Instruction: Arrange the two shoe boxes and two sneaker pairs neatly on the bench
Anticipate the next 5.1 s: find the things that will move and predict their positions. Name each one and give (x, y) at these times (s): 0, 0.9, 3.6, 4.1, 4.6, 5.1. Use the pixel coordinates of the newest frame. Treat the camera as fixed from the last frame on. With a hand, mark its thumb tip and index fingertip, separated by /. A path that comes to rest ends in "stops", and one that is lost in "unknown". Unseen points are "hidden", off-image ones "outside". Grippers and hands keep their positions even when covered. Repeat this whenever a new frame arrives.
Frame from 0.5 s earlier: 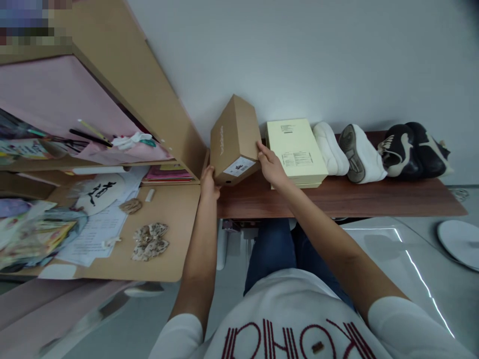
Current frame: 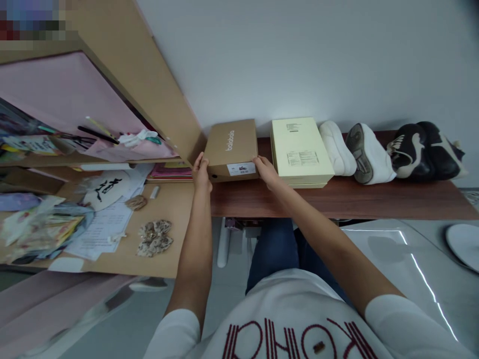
pale yellow shoe box: (301, 152) (301, 152) (291, 145) (299, 146) (309, 145) (313, 145)
left hand: (206, 158)/(202, 152) (210, 162)/(206, 156) (287, 157)/(280, 150) (297, 159)/(291, 155) unknown

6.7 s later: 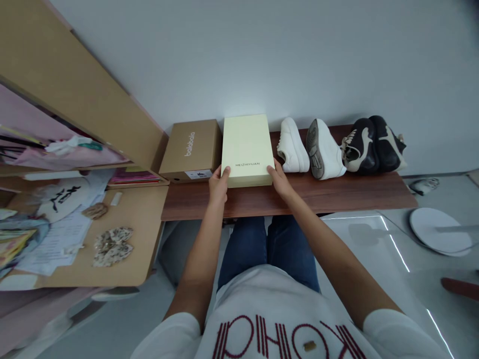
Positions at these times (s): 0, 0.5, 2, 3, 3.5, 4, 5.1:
white sneaker: (326, 150) (326, 150) (323, 146) (309, 146) stops
left hand: (228, 166)/(226, 165) (228, 175)/(219, 170) (300, 165)/(295, 161) (295, 168)/(296, 164) (295, 169)/(294, 163) (330, 165)/(329, 158) (360, 170)/(357, 166)
right hand: (268, 165)/(270, 156) (286, 169)/(287, 158) (321, 171)/(330, 164) (310, 170)/(312, 163) (308, 170)/(311, 162) (349, 156)/(350, 153) (376, 171)/(381, 162)

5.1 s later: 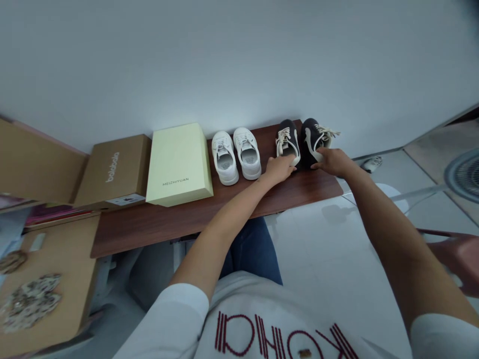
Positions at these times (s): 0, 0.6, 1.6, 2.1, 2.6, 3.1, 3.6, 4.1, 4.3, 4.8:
brown cardboard shoe box: (114, 172) (114, 172) (114, 172) (114, 172) (114, 172) (117, 173) (92, 179) (111, 187) (115, 180) (115, 180)
pale yellow shoe box: (179, 164) (179, 164) (179, 164) (179, 164) (179, 164) (179, 164) (179, 164) (179, 164) (179, 164) (174, 186)
black sneaker with cream stripe: (287, 143) (276, 141) (275, 146) stops
black sneaker with cream stripe: (314, 141) (298, 139) (297, 143) stops
left hand: (294, 170)/(293, 165) (287, 163)/(288, 160) (278, 192)/(280, 174) (218, 259)/(220, 268) (139, 242)/(143, 232) (82, 202)/(99, 201) (124, 205)/(85, 186) (152, 213)/(158, 197) (162, 213)/(152, 193) (169, 228)/(125, 225)
right hand: (310, 167)/(314, 158) (305, 165)/(304, 155) (299, 170)/(299, 151) (257, 237)/(251, 230) (198, 278)/(195, 267) (117, 195)/(137, 176) (134, 255)/(146, 247) (183, 245)/(192, 238) (195, 188)/(206, 178) (200, 209)/(205, 200)

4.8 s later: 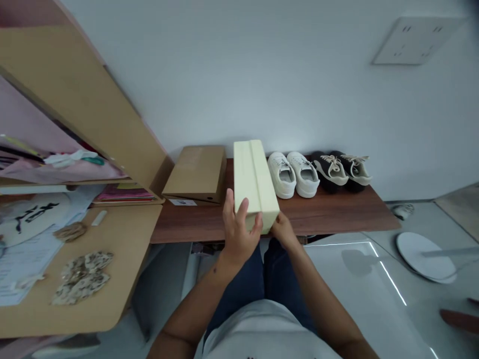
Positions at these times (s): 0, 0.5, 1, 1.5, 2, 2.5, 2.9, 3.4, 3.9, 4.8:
pale yellow shoe box: (254, 184) (254, 177) (245, 172) (245, 172) (245, 172) (245, 172) (245, 172) (245, 172) (256, 176) (258, 174)
white sneaker: (303, 174) (303, 174) (303, 171) (314, 177) stops
black sneaker with cream stripe: (329, 171) (329, 171) (329, 171) (329, 171) (327, 166) (346, 171) (342, 176) stops
black sneaker with cream stripe: (352, 171) (352, 171) (352, 171) (352, 171) (354, 166) (359, 168) (363, 170) stops
left hand: (257, 218)/(248, 201) (261, 217)/(253, 195) (277, 193)/(279, 183) (280, 184)/(284, 186) (350, 181)/(347, 176) (352, 193)/(343, 177) (299, 204)/(291, 187) (280, 209)/(271, 192) (238, 197)/(232, 191) (168, 235)/(171, 231)
right hand: (268, 211)/(266, 205) (276, 204)/(282, 185) (305, 188)/(310, 180) (326, 193)/(325, 196) (358, 174)/(366, 176) unknown

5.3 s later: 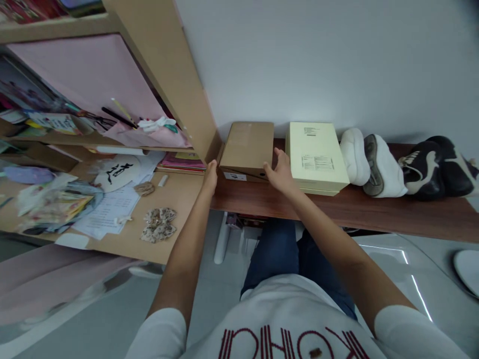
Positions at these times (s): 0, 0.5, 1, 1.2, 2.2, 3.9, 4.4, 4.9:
brown cardboard shoe box: (247, 150) (248, 150) (248, 149) (248, 149) (257, 144) (245, 150) stops
left hand: (215, 160)/(219, 160) (221, 147)/(227, 151) (226, 152)/(233, 155) (223, 148)/(233, 152) (243, 151)/(243, 141) (220, 163)/(222, 154) (221, 163)/(223, 154) (222, 156)/(222, 151)
right hand: (263, 162)/(273, 149) (260, 153)/(273, 141) (259, 154)/(268, 151) (260, 153)/(268, 152) (252, 149)/(264, 133) unknown

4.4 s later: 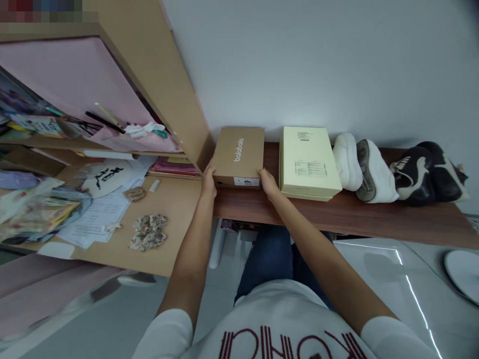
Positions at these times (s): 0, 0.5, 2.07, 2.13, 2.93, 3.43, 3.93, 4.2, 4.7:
pale yellow shoe box: (309, 162) (309, 162) (298, 154) (294, 153) (306, 155) (312, 155) (303, 157) (298, 159) (294, 160)
right hand: (259, 170)/(255, 168) (259, 162)/(260, 161) (325, 175)/(323, 165) (322, 175)/(322, 167) (319, 164)/(321, 147) (340, 167)/(338, 152) (345, 168)/(323, 166) (327, 175)/(312, 173) (318, 178)/(306, 173)

